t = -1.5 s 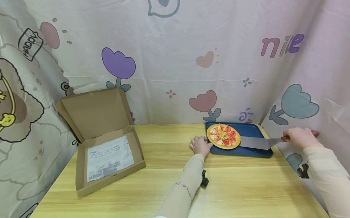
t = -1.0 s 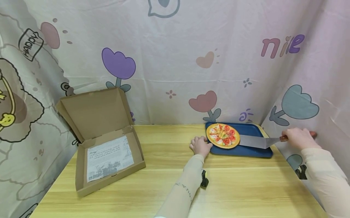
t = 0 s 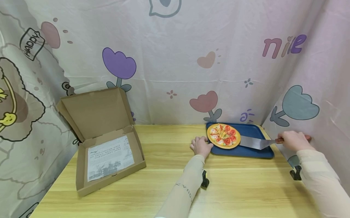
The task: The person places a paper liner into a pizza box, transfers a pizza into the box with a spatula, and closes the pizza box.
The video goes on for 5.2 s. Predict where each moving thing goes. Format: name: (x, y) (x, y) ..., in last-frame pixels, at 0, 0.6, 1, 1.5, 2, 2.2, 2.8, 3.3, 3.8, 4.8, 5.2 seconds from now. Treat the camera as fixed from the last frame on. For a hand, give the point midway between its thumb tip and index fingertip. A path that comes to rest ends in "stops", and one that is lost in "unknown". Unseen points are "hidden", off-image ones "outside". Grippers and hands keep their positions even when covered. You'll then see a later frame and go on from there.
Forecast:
toy pizza: (224, 136) (224, 136) (224, 136) (224, 136) (224, 136) (224, 136) (224, 136) (225, 135) (227, 136) (230, 133) (228, 132)
metal spatula with wooden handle: (269, 142) (262, 141) (259, 141) (254, 141) (250, 141) (248, 141) (247, 141) (248, 142) (251, 143) (254, 140) (253, 138)
right hand: (281, 143) (273, 142) (270, 143) (265, 142) (260, 143) (258, 144) (257, 143) (257, 146) (259, 147) (264, 143) (263, 141)

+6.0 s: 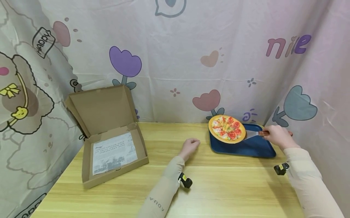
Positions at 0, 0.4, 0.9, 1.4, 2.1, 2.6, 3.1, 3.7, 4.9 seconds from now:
toy pizza: (227, 129) (224, 129) (218, 129) (210, 129) (199, 127) (194, 127) (188, 126) (183, 126) (177, 126)
metal spatula with wooden handle: (253, 134) (250, 133) (244, 132) (235, 130) (225, 128) (219, 127) (213, 126) (207, 125) (202, 124)
left hand: (197, 143) (189, 143) (174, 139) (160, 137) (143, 136) (130, 134) (112, 135) (87, 140) (77, 161)
right hand: (263, 136) (259, 136) (253, 134) (243, 131) (232, 129) (226, 127) (219, 126) (215, 125) (208, 124)

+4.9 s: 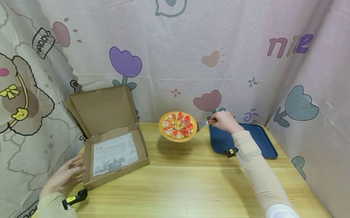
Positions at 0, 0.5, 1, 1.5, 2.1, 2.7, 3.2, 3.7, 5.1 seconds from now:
toy pizza: (178, 127) (173, 125) (165, 127) (157, 127) (146, 131) (135, 135) (124, 140) (119, 144) (112, 150)
metal spatula with wooden handle: (203, 124) (198, 122) (190, 121) (184, 121) (172, 124) (161, 127) (150, 131) (145, 135) (136, 139)
right hand: (209, 124) (205, 121) (197, 119) (191, 119) (178, 122) (167, 125) (157, 130) (149, 133) (137, 136)

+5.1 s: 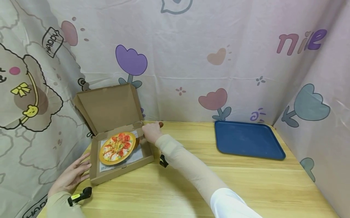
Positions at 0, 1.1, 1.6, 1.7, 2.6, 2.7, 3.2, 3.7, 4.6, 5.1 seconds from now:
metal spatula with wooden handle: (141, 137) (139, 136) (141, 136) (141, 136) (147, 136) (147, 136) (150, 135) (153, 133) (157, 131) (157, 129)
right hand: (142, 134) (141, 131) (143, 129) (143, 129) (148, 128) (149, 128) (152, 127) (155, 124) (158, 120) (157, 117)

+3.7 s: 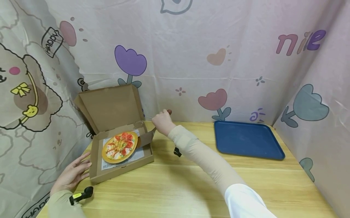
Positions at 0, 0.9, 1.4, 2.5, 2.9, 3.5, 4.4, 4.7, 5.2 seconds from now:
metal spatula with wooden handle: (153, 133) (157, 131) (156, 129) (166, 124) (170, 126) (173, 131) (189, 132) (198, 133) (209, 133)
right hand: (155, 125) (158, 120) (156, 118) (168, 115) (173, 120) (179, 127) (197, 131) (206, 132) (218, 133)

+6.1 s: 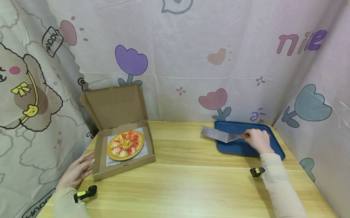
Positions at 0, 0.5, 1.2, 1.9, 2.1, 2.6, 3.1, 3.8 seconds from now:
metal spatula with wooden handle: (234, 137) (248, 140) (254, 142) stops
right hand: (244, 138) (258, 141) (265, 145) (254, 133) (247, 129) (220, 125) (193, 124) (163, 132)

